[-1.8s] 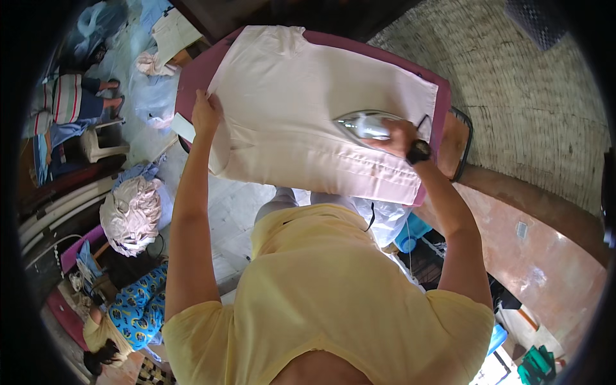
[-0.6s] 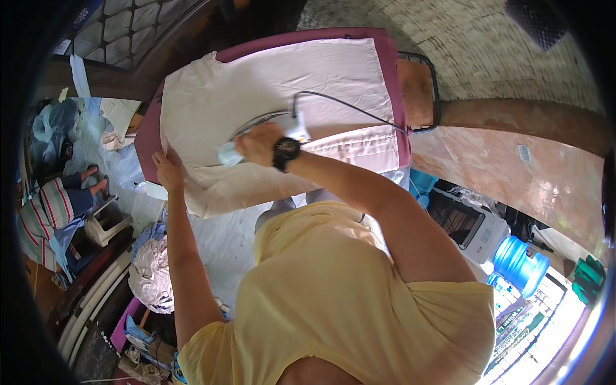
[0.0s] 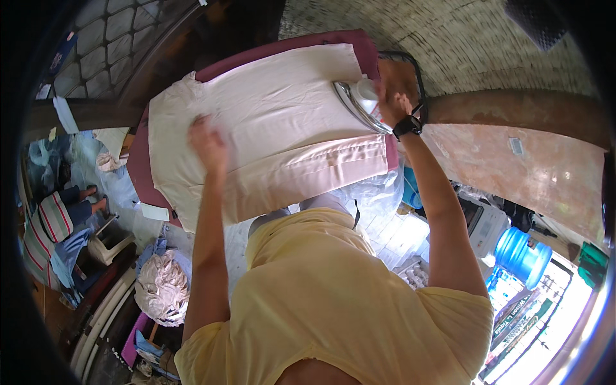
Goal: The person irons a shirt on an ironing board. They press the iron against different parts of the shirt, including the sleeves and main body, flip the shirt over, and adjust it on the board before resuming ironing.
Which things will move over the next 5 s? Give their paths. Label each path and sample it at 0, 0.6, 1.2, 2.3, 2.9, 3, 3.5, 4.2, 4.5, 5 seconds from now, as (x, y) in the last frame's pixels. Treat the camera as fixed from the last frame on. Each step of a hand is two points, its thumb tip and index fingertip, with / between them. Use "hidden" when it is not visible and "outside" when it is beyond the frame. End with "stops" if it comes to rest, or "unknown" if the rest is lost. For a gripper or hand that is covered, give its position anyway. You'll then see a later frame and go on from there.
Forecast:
white clothes iron: (364, 103) (356, 95) (351, 95) (279, 83) (232, 101) (241, 112) (217, 128) (211, 107) (210, 134) (249, 120)
right hand: (374, 91)/(383, 93) (348, 88)/(362, 85) (346, 106)/(351, 85) (263, 88)/(276, 68) (215, 105)/(231, 88) (225, 116)/(238, 99) (201, 113)/(213, 124) (206, 75)/(208, 91) (200, 109)/(207, 123) (243, 94)/(249, 110)

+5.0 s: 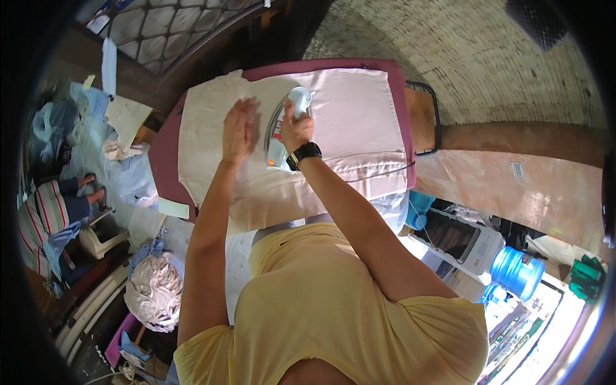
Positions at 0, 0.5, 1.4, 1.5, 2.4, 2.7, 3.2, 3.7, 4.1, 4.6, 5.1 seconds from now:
white clothes iron: (289, 128) (350, 103) (362, 104) (381, 98) (347, 123) (390, 121) (384, 128) (377, 91) (371, 86) (346, 109) (333, 123)
left hand: (254, 118)/(255, 102) (266, 127)/(267, 109) unknown
right hand: (289, 102)/(289, 118) (371, 78)/(363, 91) (385, 85)/(372, 97) (408, 81)/(394, 90) (369, 103)/(359, 113) (421, 112)/(406, 119) (412, 111)/(399, 118) (398, 70)/(389, 83) (396, 67)/(384, 77) (336, 95)/(345, 102) (331, 127)/(330, 107)

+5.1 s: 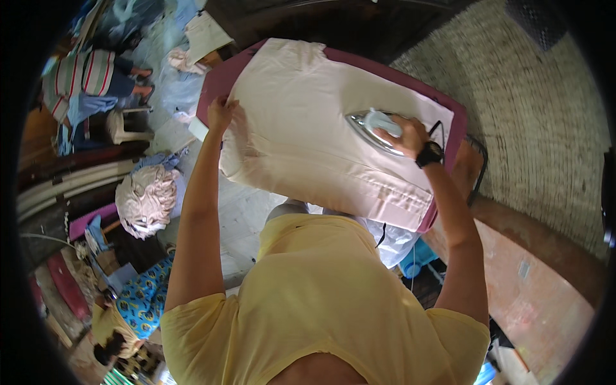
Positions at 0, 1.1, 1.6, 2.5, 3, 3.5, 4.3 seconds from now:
white clothes iron: (381, 131) (279, 130) (368, 125) (427, 134) (473, 185) (470, 183) (464, 195)
pale pink shirt: (318, 133) (331, 141) (334, 135) (334, 135) (334, 135) (327, 134) (312, 124)
left hand: (236, 100)/(226, 97) (228, 104)/(226, 101) (277, 101)/(284, 91) (282, 100)/(286, 88) (398, 193)/(410, 196) (410, 216)/(416, 212) (367, 198)/(369, 184)
right hand: (378, 133)/(386, 116) (277, 141)/(290, 122) (364, 128)/(385, 119) (433, 125)/(438, 116) (478, 163)/(481, 175) (472, 167)/(481, 178) (426, 101)/(422, 100)

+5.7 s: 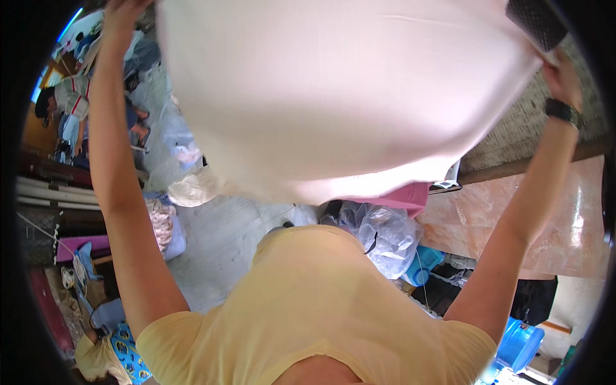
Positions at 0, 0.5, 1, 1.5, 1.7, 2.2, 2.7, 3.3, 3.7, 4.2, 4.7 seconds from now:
pale pink shirt: (332, 96) (417, 36) (340, 161) (333, 181) (336, 163) (333, 159) (324, 158) (326, 153) (335, 151) (344, 154) (343, 155)

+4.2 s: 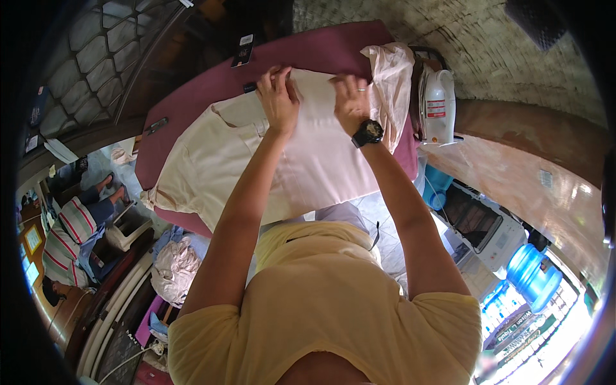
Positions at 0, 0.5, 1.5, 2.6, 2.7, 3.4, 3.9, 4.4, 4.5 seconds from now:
white clothes iron: (437, 105) (437, 105) (341, 136) (305, 85) (304, 87) (298, 94) (295, 111) (296, 128) (289, 133)
pale pink shirt: (289, 149) (288, 152) (288, 152) (277, 161) (276, 162) (275, 161) (272, 165) (264, 170) (261, 170)
left hand: (293, 84)/(292, 70) (330, 105)/(322, 78) (299, 69)/(297, 56) (274, 119)/(270, 113) (274, 120)/(269, 115) (276, 119)/(267, 120) (272, 120)/(269, 118) (243, 119)/(246, 111) (244, 124)/(245, 116)
right hand: (341, 92)/(338, 79) (352, 88)/(363, 72) (332, 128)/(356, 113) (283, 79)/(307, 58) (282, 82)/(305, 60) (275, 78)/(302, 70) (272, 93)/(302, 81) (276, 119)/(298, 97) (270, 129)/(288, 108)

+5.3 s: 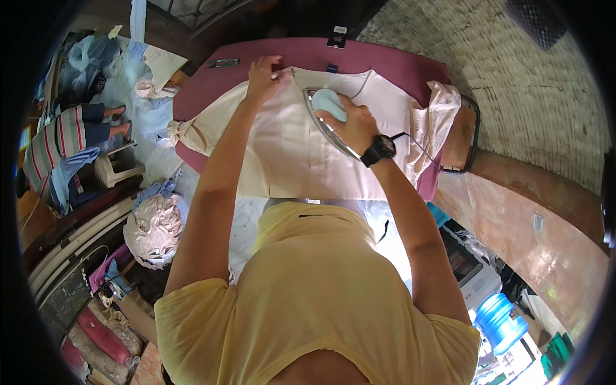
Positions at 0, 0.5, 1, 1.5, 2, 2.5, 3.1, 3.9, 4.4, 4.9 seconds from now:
white clothes iron: (333, 118) (306, 102) (297, 103) (293, 100) (377, 88) (377, 80) (366, 76) (325, 61) (326, 61) (375, 76)
pale pink shirt: (308, 140) (297, 137) (300, 141) (317, 144) (317, 144) (317, 144) (323, 146) (330, 147) (332, 146) (324, 145)
clothing hang tag: (338, 37) (338, 37) (338, 37) (338, 37) (337, 33) (317, 120) stops
left hand: (287, 71)/(281, 59) (267, 55)/(268, 55) (242, 92)/(234, 92) (239, 54)/(239, 54) (336, 30)/(325, 17) (305, 95)/(318, 87) (290, 75)/(279, 71) (284, 70)/(279, 68) (273, 67)/(280, 66) (287, 70)/(281, 67)
right hand: (320, 114)/(335, 95) (292, 98)/(310, 79) (283, 98)/(298, 81) (279, 91)/(293, 74) (366, 76)/(383, 66) (363, 65)/(385, 60) (358, 82)/(361, 58) (320, 68)/(317, 45) (320, 68)/(318, 46) (359, 67)/(367, 52)

